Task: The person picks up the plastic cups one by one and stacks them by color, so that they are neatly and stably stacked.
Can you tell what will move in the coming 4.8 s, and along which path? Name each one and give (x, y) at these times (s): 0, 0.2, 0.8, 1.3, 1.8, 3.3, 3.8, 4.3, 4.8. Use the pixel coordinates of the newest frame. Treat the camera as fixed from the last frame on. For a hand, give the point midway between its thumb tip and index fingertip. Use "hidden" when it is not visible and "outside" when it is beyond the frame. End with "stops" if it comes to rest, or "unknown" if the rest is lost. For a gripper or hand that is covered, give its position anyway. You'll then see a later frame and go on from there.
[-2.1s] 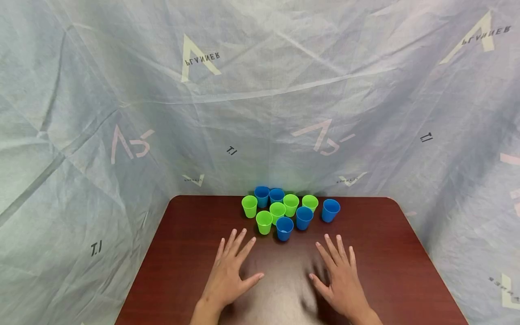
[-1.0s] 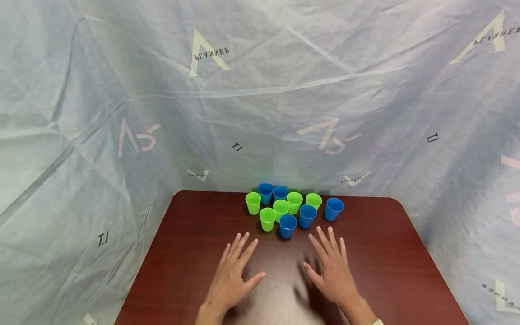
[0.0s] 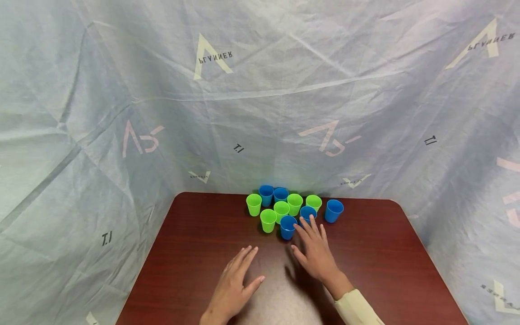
blue plastic cup: (288, 227) (288, 227) (288, 227) (288, 227) (284, 228) (285, 235) (281, 244) (277, 263) (272, 271)
left hand: (262, 263) (262, 264) (259, 273) (260, 280) (260, 284) (263, 288) stops
right hand: (293, 236) (291, 235) (287, 231) (285, 227) (284, 224) (282, 234) (282, 234) (279, 247) (272, 257)

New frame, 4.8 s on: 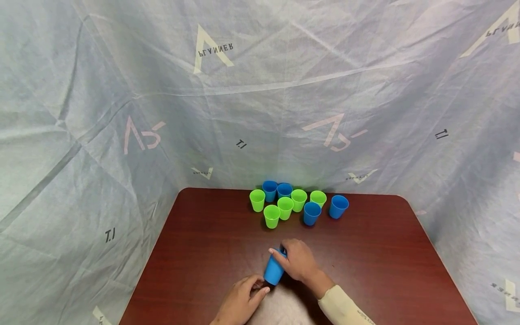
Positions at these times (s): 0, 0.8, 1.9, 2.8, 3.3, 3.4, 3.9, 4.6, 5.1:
blue plastic cup: (275, 268) (268, 279) (267, 288) (266, 292) stops
left hand: (267, 287) (265, 285) (269, 291) (270, 296) (269, 292) (269, 292) (271, 297) stops
right hand: (276, 254) (262, 271) (260, 293) (271, 273) (281, 258) (283, 256) (290, 248) (296, 229) (300, 223)

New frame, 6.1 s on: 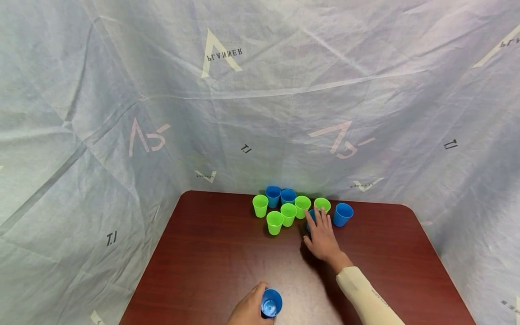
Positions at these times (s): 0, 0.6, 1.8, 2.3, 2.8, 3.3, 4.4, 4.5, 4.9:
blue plastic cup: (313, 219) (313, 219) (315, 225) (314, 226) (313, 232) (311, 234) (299, 247) (298, 248) (294, 252)
right hand: (306, 224) (306, 224) (315, 227) (313, 226) (315, 227) (314, 229) (303, 236) (303, 237) (299, 241)

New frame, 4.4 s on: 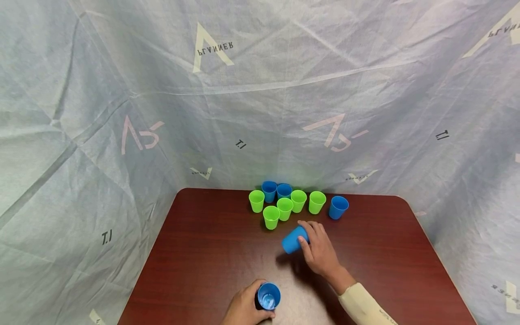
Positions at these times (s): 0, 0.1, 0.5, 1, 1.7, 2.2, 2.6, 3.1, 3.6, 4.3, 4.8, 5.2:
blue plastic cup: (295, 240) (294, 241) (290, 245) (284, 253) (280, 271) (278, 280) (277, 281) (275, 287) (272, 292) stops
right hand: (299, 230) (299, 231) (295, 235) (288, 240) (282, 256) (275, 268) (271, 272) (267, 284) (263, 298) (263, 303) stops

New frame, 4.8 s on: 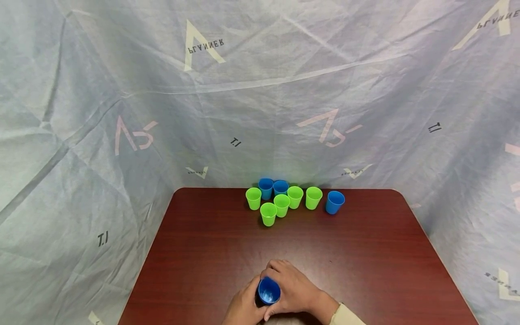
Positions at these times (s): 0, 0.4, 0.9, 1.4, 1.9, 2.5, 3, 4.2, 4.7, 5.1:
right hand: (262, 301) (262, 298) (265, 294) (270, 290) (277, 280) (284, 265) (291, 250) (311, 221) (319, 214) (324, 211)

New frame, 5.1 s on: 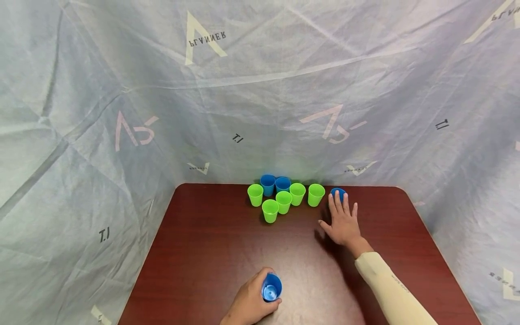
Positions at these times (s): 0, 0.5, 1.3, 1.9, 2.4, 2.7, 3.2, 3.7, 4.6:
blue plastic cup: (338, 196) (338, 196) (338, 196) (338, 196) (336, 202) (336, 206) (335, 214) (322, 224) (308, 243)
right hand: (326, 208) (329, 203) (328, 200) (335, 200) (337, 203) (336, 207) (333, 214) (319, 219) (307, 231)

